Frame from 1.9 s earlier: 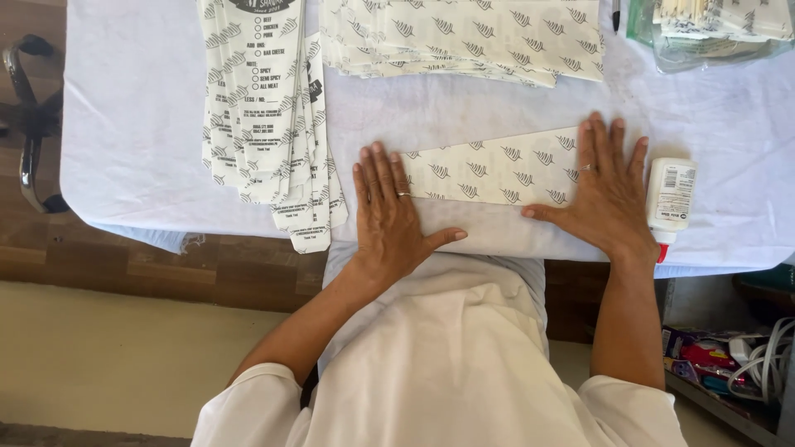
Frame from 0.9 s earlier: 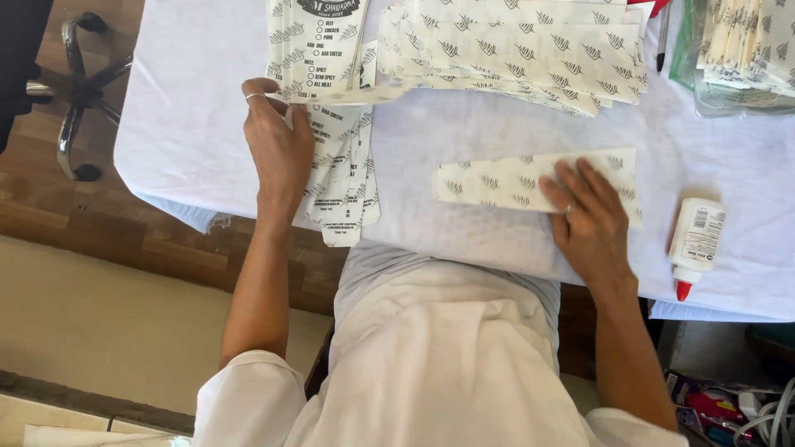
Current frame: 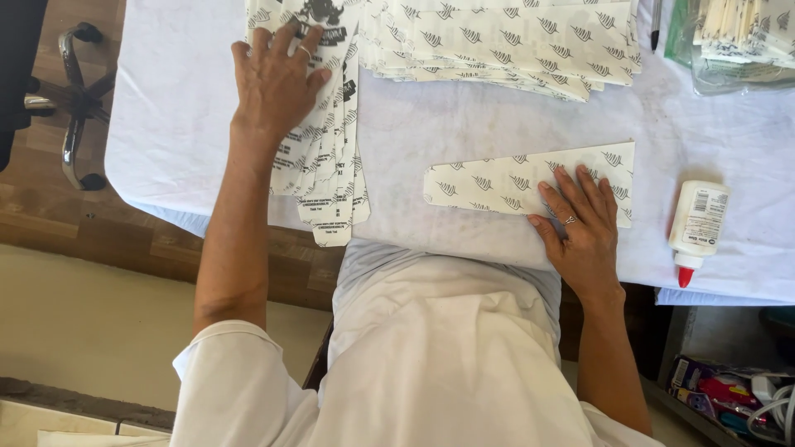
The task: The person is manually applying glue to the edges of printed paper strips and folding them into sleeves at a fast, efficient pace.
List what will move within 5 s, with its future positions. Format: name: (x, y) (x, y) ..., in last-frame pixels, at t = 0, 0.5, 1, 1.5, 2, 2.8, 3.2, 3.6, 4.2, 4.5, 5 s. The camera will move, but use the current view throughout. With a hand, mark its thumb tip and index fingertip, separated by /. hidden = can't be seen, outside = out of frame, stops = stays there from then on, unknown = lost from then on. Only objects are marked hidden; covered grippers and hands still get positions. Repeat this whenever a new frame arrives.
white glue bottle with red tip: (698, 222) (698, 222) (717, 229) (645, 234) (705, 237) (548, 207) (488, 194) (718, 228) (710, 227) stops
left hand: (326, 67)/(316, 26) (411, 119)/(411, 115) (487, 200)/(489, 185) (480, 172)/(481, 185) (489, 165)/(474, 173) (490, 157)/(478, 168) (488, 157)/(479, 169) (487, 205)/(495, 181) (500, 222)/(517, 201) (496, 223)/(516, 201) (527, 228)/(508, 164)
right hand: (532, 212)/(543, 185) (569, 207)/(601, 173) (704, 225)/(729, 226) (628, 241)/(675, 234) (692, 236)/(730, 252) (539, 214)/(572, 210) (479, 203)/(512, 188) (720, 218)/(733, 226) (579, 227)/(589, 216) (544, 198)/(552, 160) (535, 206)/(559, 148)

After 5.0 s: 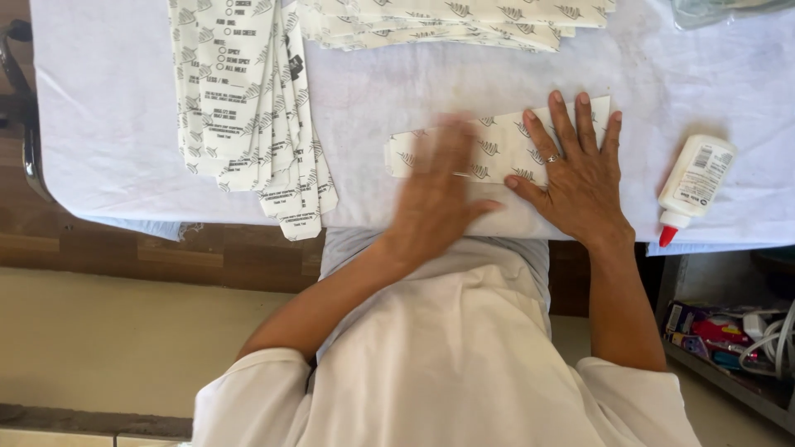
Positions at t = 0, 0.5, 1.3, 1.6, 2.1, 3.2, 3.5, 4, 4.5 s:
white glue bottle with red tip: (694, 181) (694, 181) (694, 181) (694, 181) (694, 181) (694, 181) (695, 192) (607, 171) (703, 182)
printed paper sleeve: (507, 147) (495, 148) (391, 127) (262, 68) (248, 66) (235, 51) stops
printed paper sleeve: hidden hidden (516, 11) (521, 139) (525, 151) (528, 149) (512, 137) stops
left hand: (502, 202)/(475, 135) (458, 182)/(377, 110) (344, 155)/(328, 138) (203, 93)/(181, 84) (247, 71)/(253, 28) (465, 162)/(464, 144) (483, 171)/(483, 154) (463, 140)/(464, 137) (467, 128)/(459, 136)
right hand: (508, 178)/(528, 111) (538, 165)/(607, 91) (531, 65)/(516, 48) (539, 155)/(528, 147) (544, 170)/(534, 156) (708, 160)/(754, 151) (702, 178)/(712, 174) (602, 178)/(641, 163) (704, 184)/(740, 185)

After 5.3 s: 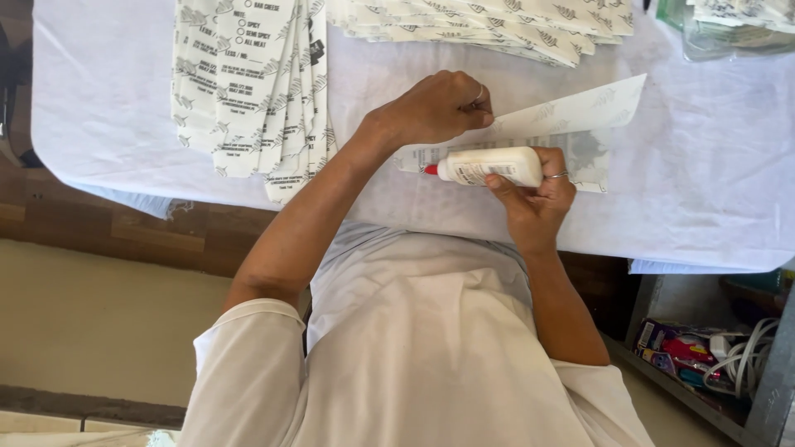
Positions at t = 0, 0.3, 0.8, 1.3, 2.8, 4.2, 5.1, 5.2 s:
white glue bottle with red tip: (491, 168) (533, 161) (691, 195) (701, 198) stops
printed paper sleeve: (522, 137) (523, 129) (514, 144) (520, 142) (518, 143) (240, 41) (197, 13) (197, 13)
left hand: (486, 118)/(481, 130) (487, 130)/(479, 138) (489, 162)/(468, 174) (486, 172)/(491, 173) (501, 216)/(461, 114) (242, 40)/outside (482, 168)/(477, 151) (497, 195)/(496, 164)
right hand: (490, 174)/(517, 162) (540, 170)/(571, 157) (700, 180)/(727, 168) (581, 176)/(580, 175) (559, 133)/(649, 65) (512, 205)/(526, 171) (698, 176)/(748, 170) (681, 191)/(761, 184)

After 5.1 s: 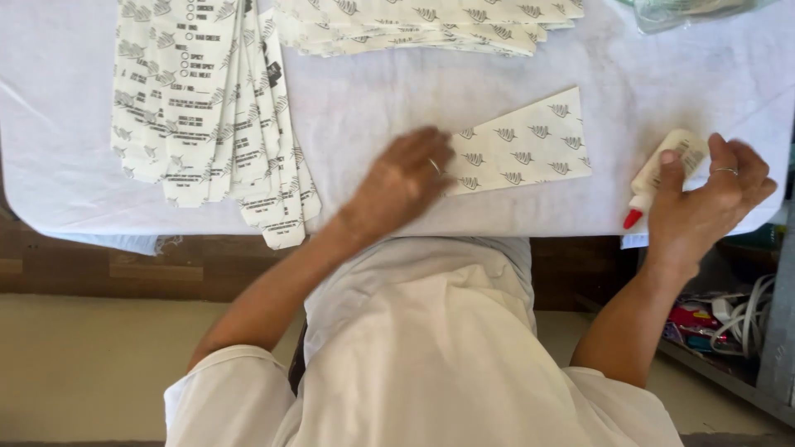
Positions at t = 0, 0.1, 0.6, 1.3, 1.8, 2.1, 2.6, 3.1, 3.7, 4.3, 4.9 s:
white glue bottle with red tip: (665, 170) (668, 169) (649, 181) (654, 187) (510, 167) (441, 157) (664, 155) (660, 163) stops
printed paper sleeve: (497, 151) (493, 149) (482, 140) (493, 139) (485, 132) (485, 130) (479, 143) (482, 138) (475, 137) (479, 137) (474, 151)
left hand: (451, 169)/(443, 153) (469, 194)/(463, 164) (449, 137)/(431, 152) (446, 127)/(436, 129) (448, 118)/(441, 128) (447, 116)/(435, 129) (426, 155)/(459, 157) (443, 172)/(459, 171) (412, 190)/(425, 162) (492, 179)/(449, 105) (469, 243)/(489, 154)
right hand: (662, 151)/(710, 139) (651, 166)/(726, 150) (633, 185)/(675, 175) (643, 188)/(677, 194) (500, 174)/(529, 169) (430, 166)/(458, 155) (666, 144)/(703, 134) (544, 177)/(543, 172) (492, 162)/(519, 100) (495, 166)/(530, 95) (485, 52)/(494, 10)

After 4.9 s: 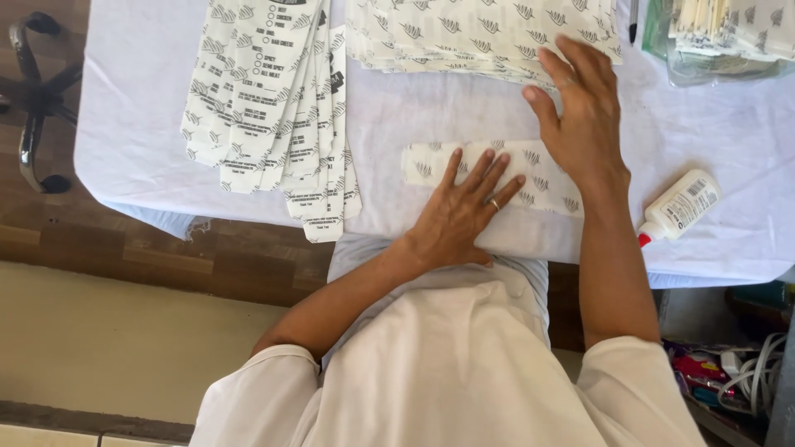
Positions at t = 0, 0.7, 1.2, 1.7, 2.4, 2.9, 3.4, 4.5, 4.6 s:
white glue bottle with red tip: (681, 205) (681, 205) (681, 205) (679, 202) (694, 219) (674, 214) (622, 205) (674, 210) (681, 209)
printed paper sleeve: (509, 174) (272, 79) (264, 79) (262, 70) (258, 55) stops
printed paper sleeve: (515, 27) (526, 152) (530, 165) (532, 173) (522, 158) (531, 160) (524, 161) stops
left hand: (492, 261)/(523, 178) (231, 82)/(229, 71) (303, 52)/(312, 19) unknown
right hand: (532, 86)/(545, 51) (545, 170)/(528, 161) (535, 193)/(531, 175) (657, 201)/(669, 186) (687, 221)/(720, 214) (667, 215)/(698, 215) (618, 209)/(648, 203) (696, 200)/(721, 184) (674, 203)/(675, 183)

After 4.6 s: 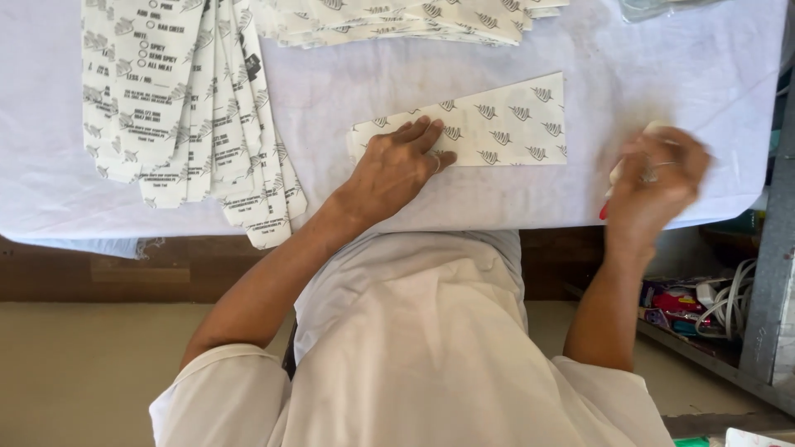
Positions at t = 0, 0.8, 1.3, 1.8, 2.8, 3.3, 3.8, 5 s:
white glue bottle with red tip: (635, 161) (635, 161) (635, 161) (635, 161) (635, 161) (635, 161) (635, 161) (600, 135)
printed paper sleeve: (470, 128) (471, 127) (466, 124) (457, 126) (199, 86) (172, 72) (158, 43) (158, 37)
printed paper sleeve: hidden hidden hidden hidden (470, 73) (492, 135) (492, 135) (469, 122)
left hand: (450, 154)/(419, 167) (421, 160)/(430, 147) (473, 143)/(486, 105) (340, 161)/(329, 120) (158, 84)/(119, 64) (189, 34)/outside outside (434, 123)/(433, 127)
right hand: (636, 153)/(635, 133) (481, 151)/(486, 95) (477, 156)/(486, 89) (473, 165)/(526, 70) (478, 95)/(461, 97) (469, 190)/(481, 150) (631, 151)/(666, 138) (579, 145)/(621, 132)

